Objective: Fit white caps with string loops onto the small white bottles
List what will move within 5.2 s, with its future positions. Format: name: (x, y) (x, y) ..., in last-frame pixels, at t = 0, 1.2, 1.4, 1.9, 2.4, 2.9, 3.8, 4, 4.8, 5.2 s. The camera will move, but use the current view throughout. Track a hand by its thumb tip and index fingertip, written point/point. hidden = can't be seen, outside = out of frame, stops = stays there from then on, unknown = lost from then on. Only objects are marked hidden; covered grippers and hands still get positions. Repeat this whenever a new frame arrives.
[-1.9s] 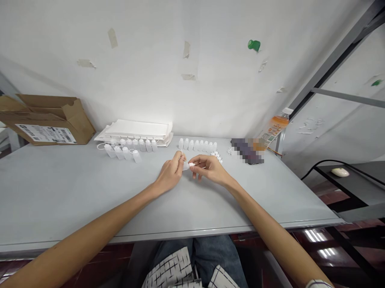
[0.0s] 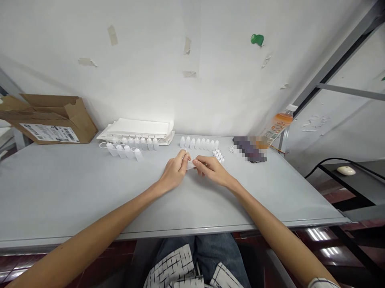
left hand: (189, 157)/(189, 163) (193, 168)/(194, 171) (193, 166)/(194, 170) (191, 154)/(192, 162) (193, 157)/(193, 159) stops
right hand: (193, 161)/(198, 172) (197, 162)/(195, 163) (200, 158)/(196, 161) (203, 149)/(200, 151) (202, 149)/(199, 151) (202, 149)/(198, 152) (201, 150)/(198, 154) (202, 150)/(199, 154) (201, 150)/(198, 154) (198, 153)/(195, 157)

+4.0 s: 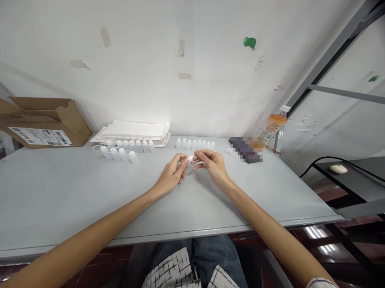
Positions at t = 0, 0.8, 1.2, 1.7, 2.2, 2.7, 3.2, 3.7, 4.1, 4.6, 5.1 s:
small white plastic bottle: (186, 161) (187, 161) (185, 161) (188, 161) (174, 153) (163, 153) (159, 148) stops
small white cap: (191, 158) (191, 158) (190, 160) (192, 158) (175, 150) (164, 150) (159, 144) stops
small white plastic bottle: (212, 146) (212, 146) (212, 146) (212, 146) (212, 146) (212, 146) (212, 146) (212, 146) (212, 146) (218, 147) (224, 142)
left hand: (189, 160)/(189, 162) (190, 160)/(190, 162) (190, 160)/(189, 163) (190, 161)/(191, 161) (178, 156)/(176, 152) (168, 155)/(163, 160) (165, 148)/(158, 157) (167, 149)/(158, 161) (184, 160)/(172, 174) stops
right hand: (197, 151)/(194, 155) (197, 151)/(194, 155) (194, 154)/(191, 159) (197, 153)/(194, 156) (200, 150)/(197, 151) (203, 150)/(200, 154) (202, 152)/(199, 156) (207, 149)/(204, 153) (220, 145)/(217, 140) (218, 147)/(214, 142) (232, 140)/(229, 138)

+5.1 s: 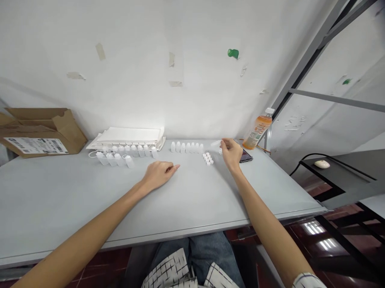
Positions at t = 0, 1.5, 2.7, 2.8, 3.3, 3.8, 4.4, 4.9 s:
small white plastic bottle: (215, 144) (179, 167) (180, 169) stops
thin white plastic string loop: hidden (222, 152) (224, 147) (223, 146) (190, 160) (186, 164) stops
left hand: (178, 165)/(168, 176) (181, 170)/(182, 165) (182, 171)/(183, 166) (182, 171)/(183, 167) (182, 171)/(184, 165) (182, 171)/(184, 168) (182, 172)/(184, 169) (182, 171)/(184, 158)
right hand: (223, 142)/(221, 140) (223, 152)/(223, 152) (226, 146)/(225, 147) (224, 145)/(223, 145) (193, 160)/(188, 161) (185, 164)/(183, 165) (183, 169)/(182, 167) (186, 168)/(182, 166)

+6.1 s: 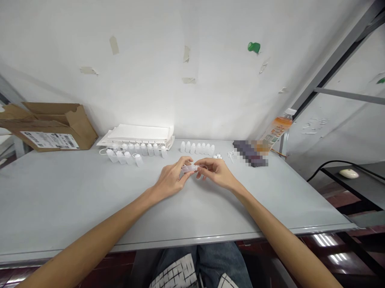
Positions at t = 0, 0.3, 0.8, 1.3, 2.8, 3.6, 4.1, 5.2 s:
left hand: (192, 172)/(191, 163) (192, 171)/(190, 163) (193, 166)/(192, 164) (193, 169)/(194, 166) (195, 170)/(192, 168) (194, 173)/(195, 171) (193, 176)/(197, 176) (194, 172)/(195, 167)
right hand: (197, 169)/(193, 167) (196, 167)/(194, 165) (197, 165)/(197, 164) (199, 167)/(198, 165) (195, 168)/(196, 168) (197, 172)/(199, 170) (198, 175)/(200, 172) (198, 169)/(196, 168)

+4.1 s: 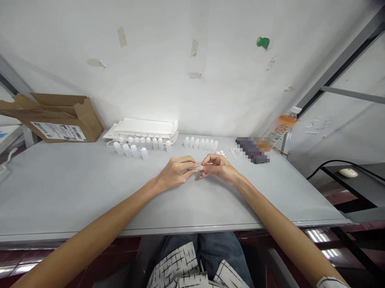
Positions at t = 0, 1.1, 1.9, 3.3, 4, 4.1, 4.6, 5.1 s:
small white plastic bottle: (196, 168) (196, 162) (196, 164) (184, 158) (185, 161) (186, 161) (190, 161) (193, 165)
thin white plastic string loop: (203, 167) (203, 162) (203, 163) (192, 164) (193, 171) (192, 173) hidden hidden
small white cap: hidden hidden hidden hidden (222, 161) (222, 161) (202, 159) (199, 162)
left hand: (198, 169)/(201, 169) (199, 165)/(199, 161) (197, 165)/(201, 163) (195, 159)/(188, 161) (197, 166)/(189, 162) (197, 165)/(189, 162) (200, 162)/(191, 170) (201, 167)/(186, 174)
right hand: (203, 168)/(204, 166) (203, 163)/(201, 162) (203, 163)/(202, 162) (207, 159)/(205, 161) (224, 158)/(224, 161) (224, 158)/(224, 161) (207, 155)/(207, 158) (203, 160)/(203, 162)

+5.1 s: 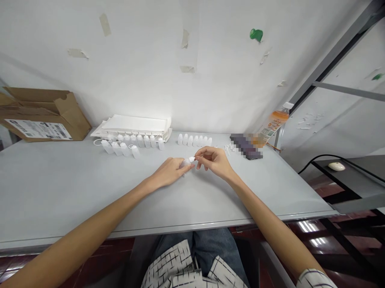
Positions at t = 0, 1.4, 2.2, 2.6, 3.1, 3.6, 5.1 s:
right hand: (195, 157)/(196, 159) (192, 161)/(195, 169) (192, 162)/(198, 172) (192, 162)/(198, 171) (191, 162)/(197, 172) stops

